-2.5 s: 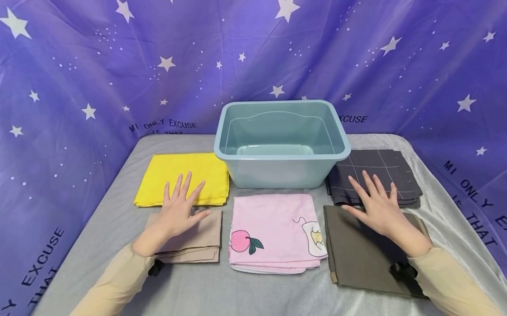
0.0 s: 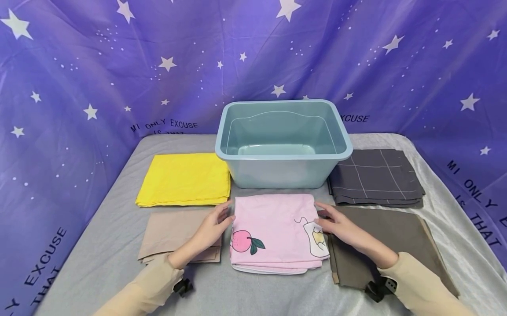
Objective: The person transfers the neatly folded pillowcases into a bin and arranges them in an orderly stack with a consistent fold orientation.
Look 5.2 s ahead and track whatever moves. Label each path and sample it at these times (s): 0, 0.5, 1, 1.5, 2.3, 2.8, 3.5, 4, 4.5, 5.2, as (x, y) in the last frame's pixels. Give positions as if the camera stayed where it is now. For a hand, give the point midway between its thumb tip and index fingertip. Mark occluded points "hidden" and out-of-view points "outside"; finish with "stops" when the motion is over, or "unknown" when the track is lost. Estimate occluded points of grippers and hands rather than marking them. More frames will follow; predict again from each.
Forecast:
pink printed pillowcase: (277, 233) (277, 233) (277, 233) (277, 233) (278, 232) (279, 231) (279, 227) (280, 222) (281, 219) (283, 213)
left hand: (236, 209) (237, 211) (237, 212) (240, 213) (241, 212) (240, 211) (238, 206) (236, 201) (236, 199) (232, 192)
right hand: (320, 212) (320, 210) (321, 209) (319, 212) (319, 212) (321, 210) (325, 205) (327, 201) (331, 197) (337, 190)

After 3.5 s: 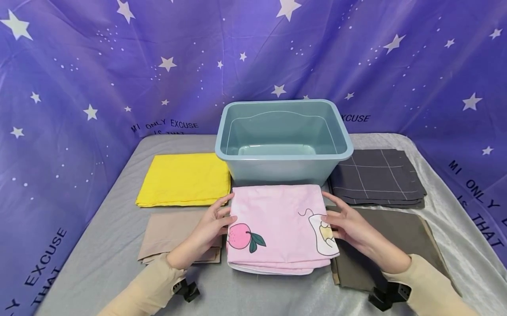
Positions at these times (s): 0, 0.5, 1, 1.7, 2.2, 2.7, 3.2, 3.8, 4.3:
pink printed pillowcase: (280, 227) (280, 223) (282, 220) (283, 214) (285, 206) (287, 193) (287, 179) (289, 166) (290, 154)
left hand: (238, 207) (236, 202) (236, 199) (232, 193) (232, 184) (232, 171) (234, 158) (239, 146) (243, 136)
right hand: (326, 206) (328, 201) (332, 198) (337, 191) (342, 182) (345, 169) (343, 156) (342, 142) (341, 131)

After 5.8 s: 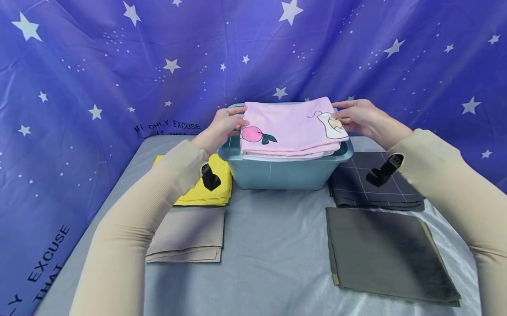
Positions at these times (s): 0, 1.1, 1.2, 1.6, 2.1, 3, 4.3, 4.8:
pink printed pillowcase: (291, 128) (285, 125) (285, 125) (285, 127) (284, 130) (278, 147) stops
left hand: (251, 115) (249, 110) (249, 110) (250, 113) (250, 116) (255, 119) (269, 142) (279, 156)
right hand: (334, 109) (326, 105) (326, 105) (325, 108) (325, 112) (321, 118) (344, 143) (355, 158)

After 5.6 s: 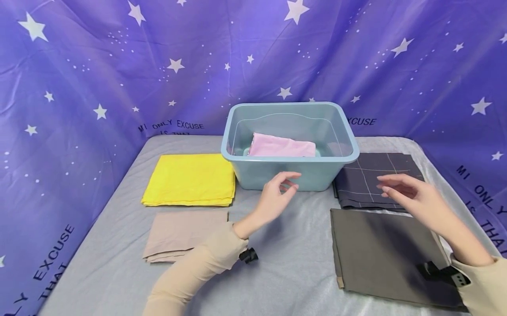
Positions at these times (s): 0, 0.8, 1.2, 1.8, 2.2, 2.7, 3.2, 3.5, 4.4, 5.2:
left hand: (303, 181) (319, 203) (329, 218) (340, 230) (341, 230) (342, 229) (344, 230) (344, 231) (348, 236) (348, 238)
right hand: (386, 186) (403, 208) (415, 216) (426, 223) (433, 226) (437, 231) (434, 235) stops

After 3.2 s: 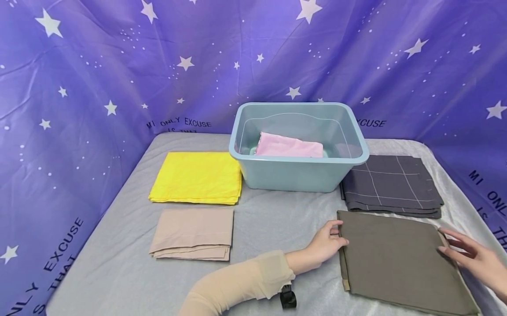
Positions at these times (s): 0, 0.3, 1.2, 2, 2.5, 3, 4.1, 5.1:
olive-brown pillowcase: (398, 259) (398, 259) (399, 259) (399, 259) (399, 258) (396, 256) (382, 249) (366, 240)
left hand: (351, 233) (351, 233) (355, 238) (355, 240) (355, 240) (354, 239) (340, 229) (322, 220)
right hand: (444, 240) (445, 241) (442, 244) (442, 243) (442, 240) (440, 236) (429, 225) (411, 220)

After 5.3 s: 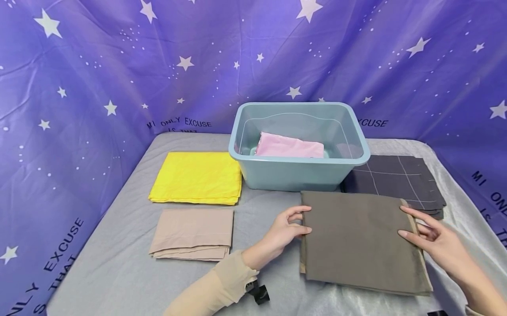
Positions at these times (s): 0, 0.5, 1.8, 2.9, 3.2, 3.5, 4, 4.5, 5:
olive-brown pillowcase: (360, 240) (348, 235) (327, 225) (323, 212) (321, 206) (318, 201) (316, 190) (313, 178) (309, 167)
left hand: (316, 220) (304, 217) (278, 210) (269, 196) (267, 191) (266, 185) (265, 173) (263, 161) (261, 150)
right hand: (406, 219) (395, 214) (378, 204) (377, 190) (377, 184) (375, 177) (371, 167) (365, 154) (359, 142)

